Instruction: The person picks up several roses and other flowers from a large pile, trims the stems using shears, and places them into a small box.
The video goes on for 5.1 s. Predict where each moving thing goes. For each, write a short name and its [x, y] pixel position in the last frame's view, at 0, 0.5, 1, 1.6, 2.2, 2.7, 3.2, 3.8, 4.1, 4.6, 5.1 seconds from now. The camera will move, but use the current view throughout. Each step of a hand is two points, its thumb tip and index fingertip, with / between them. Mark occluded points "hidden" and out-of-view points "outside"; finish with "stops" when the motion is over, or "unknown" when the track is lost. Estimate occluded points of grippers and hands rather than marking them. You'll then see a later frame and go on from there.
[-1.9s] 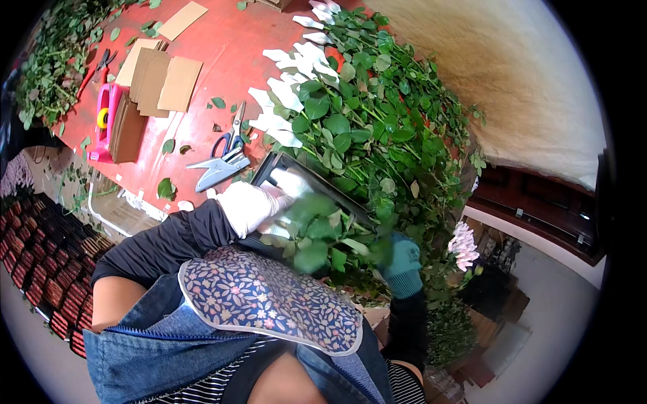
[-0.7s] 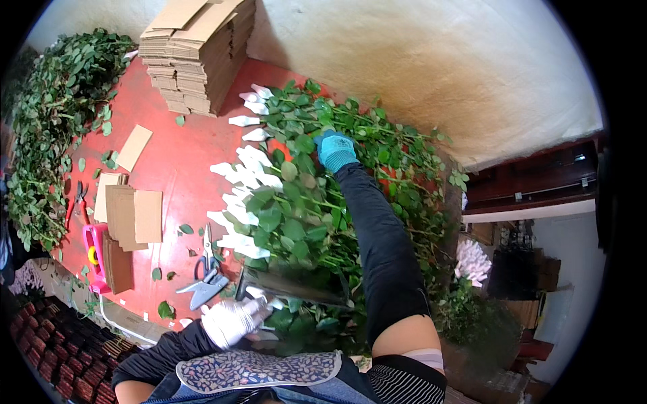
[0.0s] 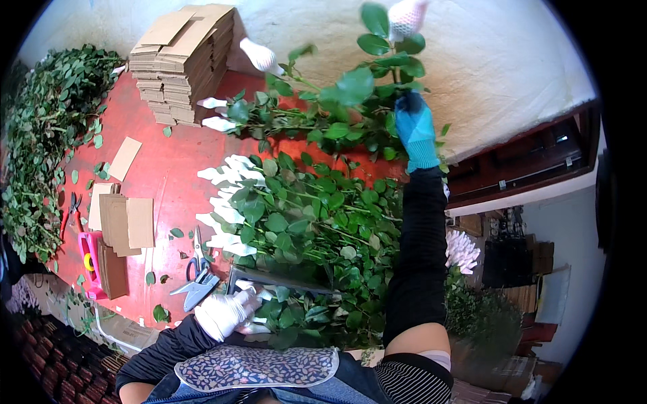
long-stemmed rose with white net sleeve: [396, 61] [316, 142] [273, 162] [415, 84] [364, 133] [458, 117] [527, 123] [537, 132] [388, 172] [537, 190] [528, 260]
long-stemmed rose with white net sleeve: hidden hidden hidden hidden hidden [402, 141] [430, 103] [384, 133] [402, 126] [433, 116] [365, 187]
left hand: [247, 320]/[260, 302] [246, 317]/[259, 302] [248, 323]/[260, 301] [247, 315]/[260, 297] [249, 315]/[258, 299] [249, 312]/[259, 299] [245, 310]/[257, 295] [246, 308]/[257, 293] [238, 306]/[251, 289] [260, 277]/[277, 266] [288, 157]/[291, 153]
right hand: [388, 103]/[385, 94] [358, 122]/[357, 107] [288, 171]/[282, 160] [418, 117]/[410, 101] [387, 147]/[387, 138] [468, 130]/[471, 120] [514, 143]/[518, 131] [538, 147]/[535, 130] [405, 195]/[404, 183] [523, 201]/[533, 192] [521, 268]/[526, 266]

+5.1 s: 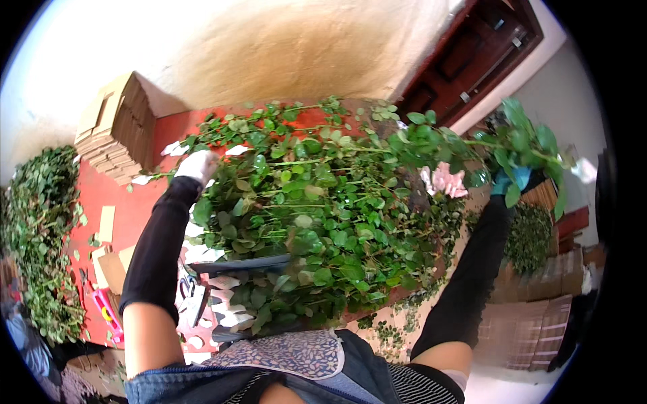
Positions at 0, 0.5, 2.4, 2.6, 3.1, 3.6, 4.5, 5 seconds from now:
long-stemmed rose with white net sleeve: [511, 149] [515, 172] [529, 245] [528, 178] [453, 253] [468, 297] [436, 323] [443, 324]
long-stemmed rose with white net sleeve: [313, 160] [325, 167] hidden [350, 289] [397, 262] [381, 339] hidden hidden
left hand: [215, 166]/[218, 161] [244, 150]/[248, 145] [182, 187]/[180, 185] [168, 199]/[162, 188] [330, 337]/[334, 304] [387, 350]/[391, 336] unknown
right hand: [508, 160]/[512, 156] [515, 171]/[520, 169] unknown

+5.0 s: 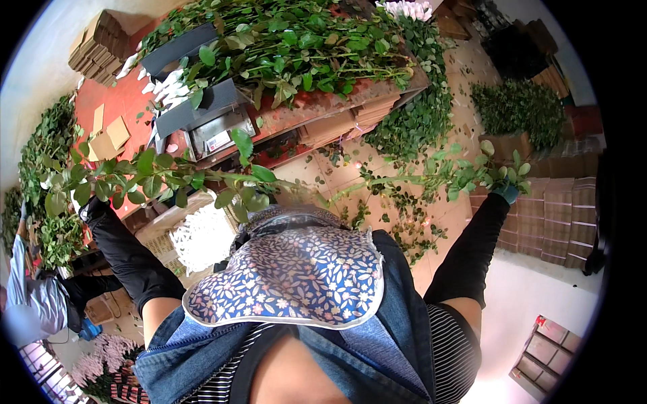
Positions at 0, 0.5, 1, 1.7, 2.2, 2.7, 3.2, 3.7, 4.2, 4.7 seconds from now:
long-stemmed rose with white net sleeve: [455, 174] [455, 165] [352, 17] hidden [1, 173] stops
long-stemmed rose with white net sleeve: hidden hidden hidden hidden hidden outside [111, 391] [92, 382] [76, 387] [64, 385]
red-handled pruning shears: hidden hidden [62, 186] [62, 186] [62, 186] [75, 183] [34, 126] [40, 220] [94, 363] [81, 366]
right hand: [518, 177]/[516, 168] [519, 167]/[516, 156] outside unknown

